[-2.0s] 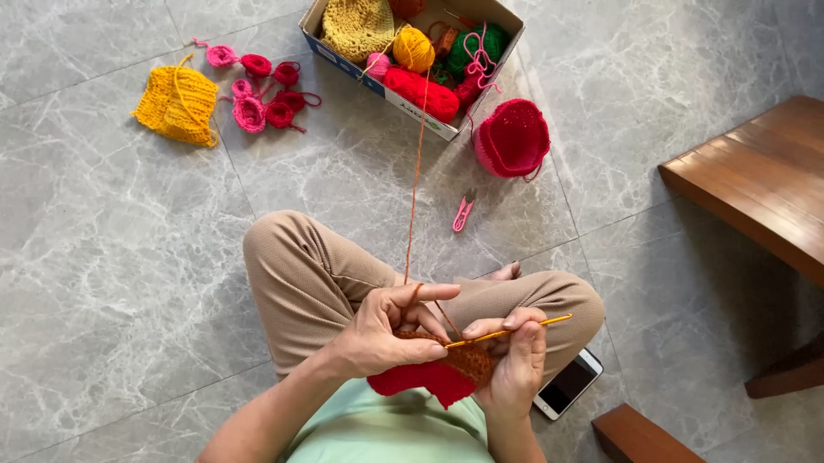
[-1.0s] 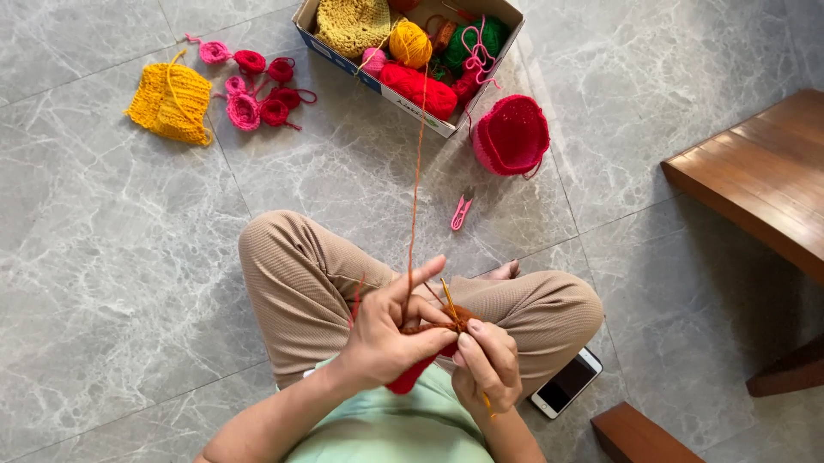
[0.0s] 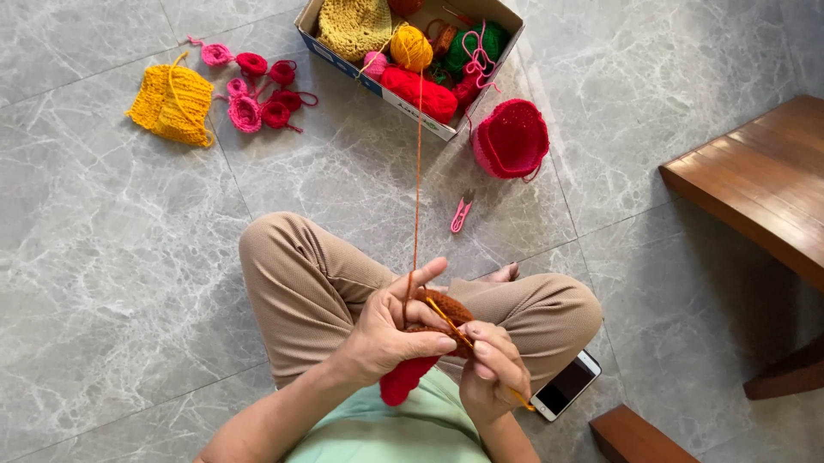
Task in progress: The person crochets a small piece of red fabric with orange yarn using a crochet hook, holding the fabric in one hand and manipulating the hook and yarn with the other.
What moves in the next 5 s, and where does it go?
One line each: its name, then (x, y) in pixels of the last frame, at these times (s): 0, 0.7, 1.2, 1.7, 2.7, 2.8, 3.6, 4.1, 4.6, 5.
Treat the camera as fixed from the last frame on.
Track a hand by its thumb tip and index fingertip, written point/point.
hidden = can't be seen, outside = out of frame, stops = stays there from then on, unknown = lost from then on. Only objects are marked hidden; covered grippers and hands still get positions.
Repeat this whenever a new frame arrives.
golden crochet hook: (479, 352) (472, 349) (524, 366) (509, 344) (513, 339) (514, 340) (458, 336) (516, 355) (518, 355) (483, 351)
red and orange crochet piece: (424, 351) (426, 355) (423, 364) (419, 362) (431, 366) (431, 366) (422, 343) (443, 357) (447, 363) (433, 359)
left hand: (443, 347)/(443, 264) (450, 352)/(445, 273) (431, 352)/(446, 275) (432, 349)/(450, 291) (429, 348)/(441, 287) (428, 347)/(441, 289) (440, 332)/(428, 261) (428, 338)/(447, 296) (433, 339)/(449, 306) (451, 346)/(450, 276)
right hand: (479, 371)/(479, 351) (462, 347)/(467, 339) (537, 382)/(521, 361) (538, 354)/(513, 343) (539, 343)/(516, 336) (539, 345)/(518, 336) (452, 347)/(456, 338) (536, 363)/(519, 350) (540, 364)/(522, 351) (481, 359)/(484, 347)

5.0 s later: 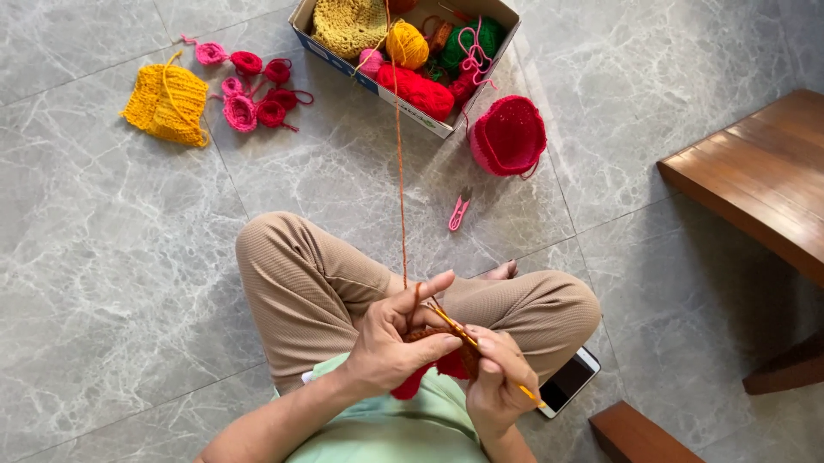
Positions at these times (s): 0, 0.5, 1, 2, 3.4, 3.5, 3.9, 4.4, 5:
golden crochet hook: (484, 352) (509, 362) (480, 351) (485, 341) (511, 351) (516, 361) (468, 336) (525, 352) (482, 360)
left hand: (451, 347)/(450, 277) (437, 345)/(425, 250) (456, 358)/(451, 276) (449, 360)/(461, 285) (427, 348)/(445, 300) (423, 342)/(448, 299) (451, 342)/(449, 260) (434, 333)/(452, 288) (442, 346)/(438, 256)
right hand: (482, 360)/(484, 348) (519, 377)/(513, 358) (470, 347)/(469, 341) (502, 354)/(488, 339) (530, 357)/(512, 346) (523, 367)/(508, 352) (468, 357)/(471, 353) (552, 366)/(535, 350) (486, 376)/(484, 358)

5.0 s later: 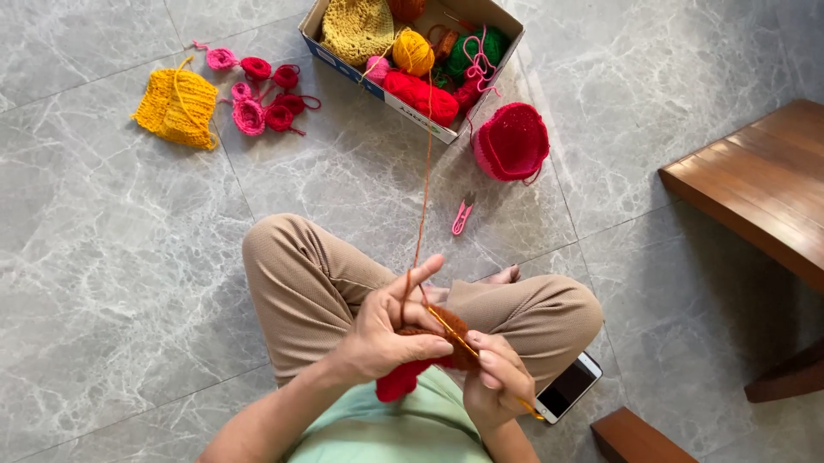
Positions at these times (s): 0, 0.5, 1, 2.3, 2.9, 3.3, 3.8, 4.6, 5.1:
golden crochet hook: (483, 363) (498, 365) (510, 368) (498, 347) (500, 346) (506, 347) (471, 372) (503, 351) (474, 321)
red and orange crochet piece: (429, 354) (437, 365) (426, 369) (438, 367) (431, 370) (431, 367) (426, 335) (439, 343) (422, 340)
left hand: (444, 349)/(440, 259) (448, 345)/(451, 276) (426, 352)/(442, 266) (453, 355)/(452, 272) (430, 361)/(445, 290) (425, 356)/(442, 291) (440, 346)/(442, 274) (452, 356)/(443, 256) (439, 315)/(441, 245)
right hand: (487, 380)/(485, 361) (507, 381)/(501, 360) (522, 384)/(514, 364) (519, 361)/(502, 345) (528, 356)/(506, 343) (528, 352)/(509, 343) (458, 369)/(468, 362) (512, 361)/(500, 344) (467, 320)/(468, 316)

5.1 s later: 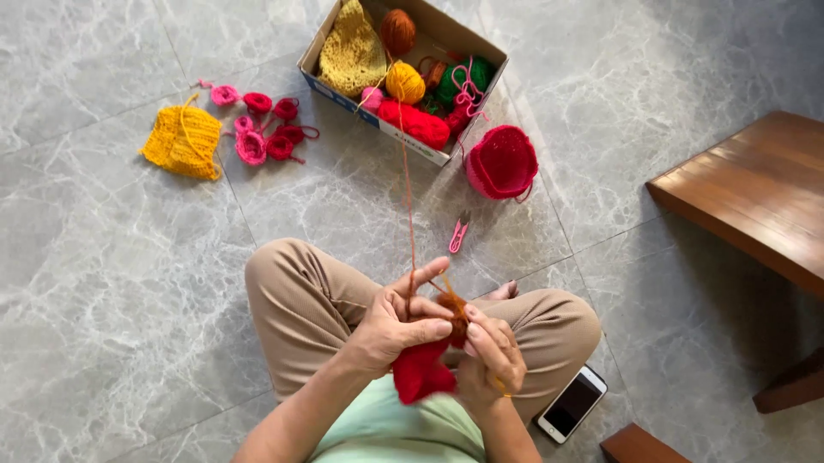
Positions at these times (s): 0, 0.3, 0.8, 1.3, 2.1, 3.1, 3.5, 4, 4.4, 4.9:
golden crochet hook: (476, 337) (522, 338) (472, 323) (501, 335) (523, 341) (515, 315) (510, 305) (508, 311) (485, 334) (510, 317)
red and orange crochet piece: (426, 356) (437, 352) (431, 332) (427, 348) (429, 355) (444, 316) (438, 325) (445, 329) (435, 320) (434, 350)
left hand: (442, 331)/(443, 264) (438, 335)/(448, 265) (447, 319)/(426, 245) (432, 335)/(440, 252) (439, 345)/(454, 264) (438, 315)/(454, 240) (433, 317)/(422, 219) (440, 316)/(422, 234) (439, 317)/(429, 253) (434, 333)/(434, 255)
right hand: (470, 337)/(471, 332) (537, 347)/(522, 333) (461, 321)/(461, 312) (517, 346)/(502, 334) (540, 350)/(524, 341) (486, 302)/(491, 301) (497, 306)/(497, 294) (491, 308)/(492, 301) (466, 314)/(465, 307) (514, 324)/(501, 310)

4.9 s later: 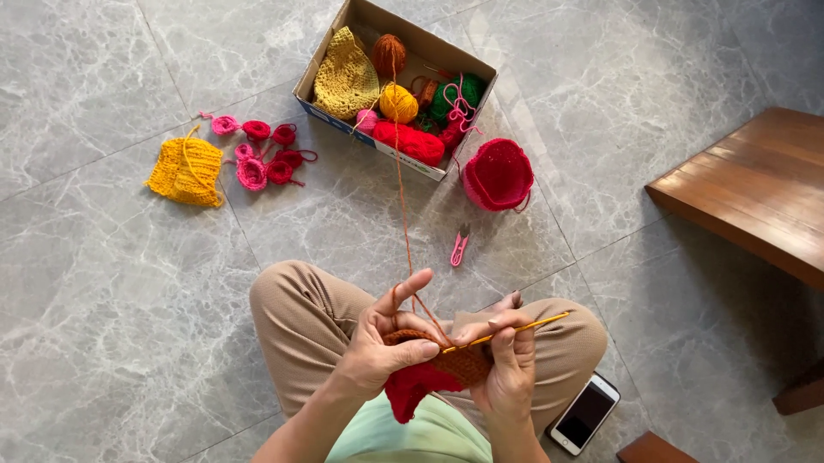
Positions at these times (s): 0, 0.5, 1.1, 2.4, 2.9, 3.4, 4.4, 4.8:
golden crochet hook: (506, 332) (512, 337) (470, 368) (491, 346) (472, 353) (520, 343) (520, 361) (529, 349)
red and orange crochet piece: (433, 370) (432, 360) (427, 380) (432, 356) (427, 349) (436, 362) (427, 360) (429, 363)
left hand: (431, 353)/(427, 275) (428, 347)/(418, 279) (435, 348)/(440, 282) (444, 352)/(418, 270) (450, 348)/(413, 271) (434, 337)/(420, 259) (430, 343)/(427, 255) (434, 350)/(439, 264)
right hand: (511, 338)/(497, 326) (508, 341)/(498, 330) (456, 360)/(458, 360) (473, 345)/(475, 336) (454, 342)/(453, 336) (527, 348)/(510, 339) (516, 372)/(508, 352) (537, 356)/(517, 344)

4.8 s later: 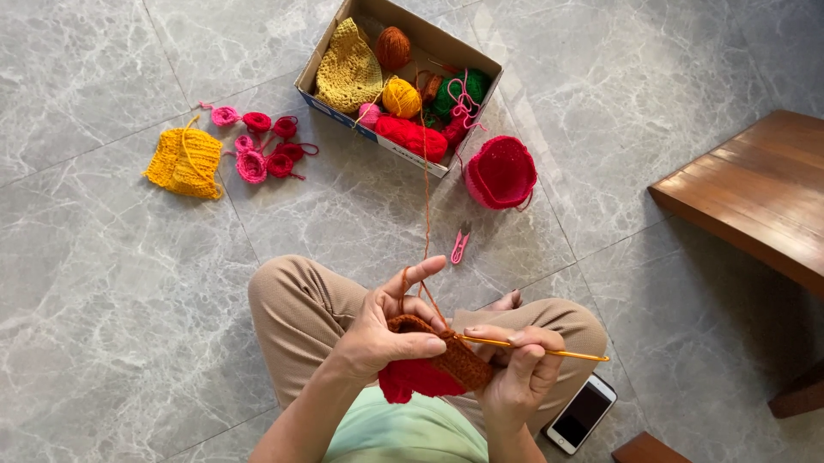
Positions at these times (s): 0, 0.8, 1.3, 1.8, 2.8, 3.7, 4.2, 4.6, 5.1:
golden crochet hook: (532, 349) (506, 342) (510, 351) (510, 325) (489, 347) (524, 340) (522, 345) (524, 351) (475, 370)
red and orange crochet piece: (431, 361) (441, 336) (440, 352) (440, 366) (439, 337) (447, 362) (448, 364) (445, 359) (442, 329)
left hand: (437, 348)/(442, 262) (457, 341)/(432, 263) (448, 355)/(450, 279) (438, 349)/(429, 265) (443, 346)/(397, 253) (435, 348)/(416, 262) (436, 347)/(425, 271) (431, 349)/(423, 278) (442, 338)/(426, 285)
right hand: (541, 355)/(520, 343) (500, 345)/(488, 332) (512, 366)/(510, 350) (525, 324)/(504, 321) (476, 334)/(477, 332) (535, 344)/(513, 334) (530, 350)/(509, 340) (523, 354)/(509, 342) (455, 345)/(462, 341)

